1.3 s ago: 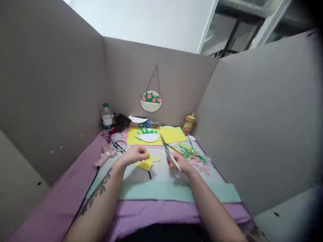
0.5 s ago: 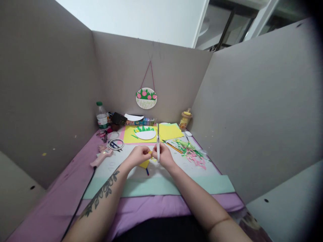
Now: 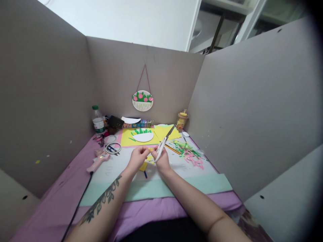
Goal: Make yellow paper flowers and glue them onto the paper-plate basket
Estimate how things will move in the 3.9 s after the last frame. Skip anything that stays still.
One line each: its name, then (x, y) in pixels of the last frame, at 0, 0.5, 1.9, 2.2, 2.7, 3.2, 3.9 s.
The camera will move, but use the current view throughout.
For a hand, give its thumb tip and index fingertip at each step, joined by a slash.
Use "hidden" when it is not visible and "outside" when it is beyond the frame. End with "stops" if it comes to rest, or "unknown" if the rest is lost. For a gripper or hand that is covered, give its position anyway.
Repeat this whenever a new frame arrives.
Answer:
white-handled scissors: (163, 143) (150, 151) (146, 155) (146, 155) (147, 155) (149, 155) (158, 147)
small yellow paper cutout: (150, 150) (138, 142) (137, 142) (137, 142) (137, 142) (137, 144) (142, 150)
left hand: (150, 150)/(150, 153) (139, 143)/(138, 148) (138, 142)/(137, 147) (138, 143)/(137, 148) (138, 143)/(137, 148) (137, 145)/(136, 149) (142, 151)/(140, 155)
right hand: (151, 151)/(154, 150) (148, 159)/(147, 162) (144, 166)/(146, 167) (147, 167)/(148, 168) (149, 167)/(150, 167) (152, 166)/(155, 167) (152, 158)/(153, 156)

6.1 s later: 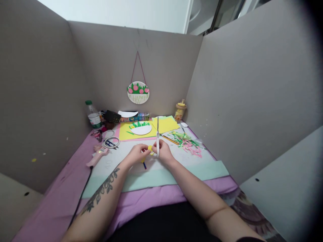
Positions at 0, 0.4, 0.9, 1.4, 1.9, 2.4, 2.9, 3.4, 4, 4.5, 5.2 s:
white-handled scissors: (158, 139) (158, 139) (160, 138) (163, 137) (158, 139) (159, 138) (158, 138) (161, 136) (158, 138) (159, 139) (144, 149)
folded yellow paper piece: (142, 160) (142, 160) (142, 158) (138, 139) (148, 144) (150, 143) (148, 143) (148, 142) (148, 144) (139, 140) (129, 135)
left hand: (150, 150)/(150, 152) (149, 151)/(146, 154) (138, 161)/(144, 153) (140, 142)/(138, 139) (150, 147)/(150, 142) (153, 148)/(154, 143) (150, 147)/(151, 145) (150, 147)/(152, 144) (152, 149)/(151, 143) (144, 142)/(140, 136) (133, 136)/(126, 133)
right hand: (153, 148)/(155, 146) (152, 148)/(154, 146) (154, 147)/(157, 145) (155, 145)/(157, 143) (153, 147)/(155, 145) (154, 145)/(156, 143) (154, 144)/(156, 143) (154, 144)/(157, 142) (154, 147)/(155, 144) (153, 146)/(154, 147) (144, 162)/(144, 161)

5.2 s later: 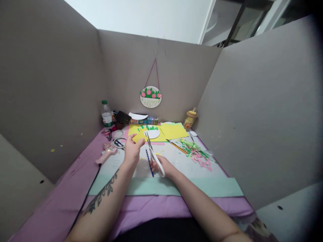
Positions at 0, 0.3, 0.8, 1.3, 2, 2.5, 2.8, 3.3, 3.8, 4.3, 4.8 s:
white-handled scissors: (153, 153) (152, 153) (151, 152) (151, 152) (153, 152) (155, 153) (155, 153) (157, 153) (157, 154) (157, 154) (160, 156)
folded yellow paper piece: (139, 137) (140, 138) (139, 138) (139, 138) (139, 138) (140, 138) (140, 138) (141, 138) (142, 140) (142, 140) (142, 143)
right hand: (151, 166)/(152, 165) (150, 164)/(151, 164) (150, 162)/(151, 164) (149, 162)/(151, 164) (153, 165)/(154, 164) (156, 165)/(157, 164) (156, 165)/(158, 164) (158, 165)/(160, 165) (162, 166)/(163, 165) (161, 166)/(163, 166) (165, 168)/(166, 166)

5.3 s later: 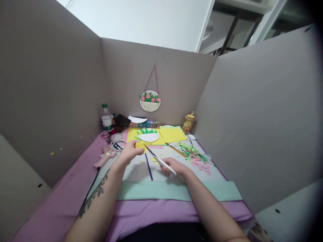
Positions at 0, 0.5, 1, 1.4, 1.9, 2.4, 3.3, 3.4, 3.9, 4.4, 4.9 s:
left hand: (143, 151)/(141, 148) (144, 151)/(142, 148) (143, 153)/(142, 149) (144, 152)/(142, 148) (144, 152)/(142, 148) (143, 155)/(142, 149) (143, 146)/(139, 141) (143, 145)/(138, 140) (144, 147)/(140, 141) stops

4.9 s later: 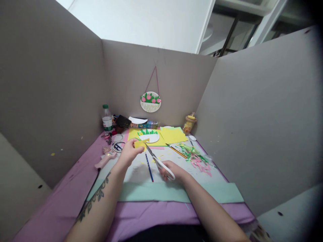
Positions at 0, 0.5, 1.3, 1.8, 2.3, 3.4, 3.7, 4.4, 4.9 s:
white-handled scissors: (156, 159) (156, 158) (177, 146) (162, 155) (170, 146) (152, 158) stops
folded yellow paper piece: (140, 144) (138, 142) (153, 154) (156, 159) (159, 151) (139, 139) stops
left hand: (144, 149)/(140, 144) (143, 145)/(138, 140) (153, 157)/(151, 151) (155, 163)/(157, 156) (157, 155)/(153, 148) (142, 143)/(134, 141) (143, 144)/(136, 143) stops
right hand: (163, 175)/(162, 173) (163, 174)/(161, 172) (164, 158)/(168, 152) (161, 162)/(160, 158) (160, 155)/(161, 150) (151, 169)/(152, 173) (151, 170)/(153, 171) (151, 168)/(153, 171) (153, 170)/(154, 171)

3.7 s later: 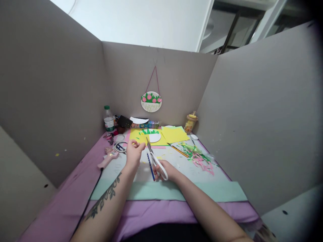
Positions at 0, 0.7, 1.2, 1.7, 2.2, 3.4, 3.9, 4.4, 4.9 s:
folded yellow paper piece: (141, 139) (142, 140) (142, 140) (145, 140) (145, 141) (146, 141) (146, 142) stops
right hand: (152, 169)/(154, 170) (153, 167)/(155, 170) (155, 169)/(156, 170) (159, 170)/(160, 170) (156, 169)/(158, 171) (157, 169)/(159, 170) (158, 170)/(160, 170) (160, 170)/(162, 171) (164, 172)/(164, 170)

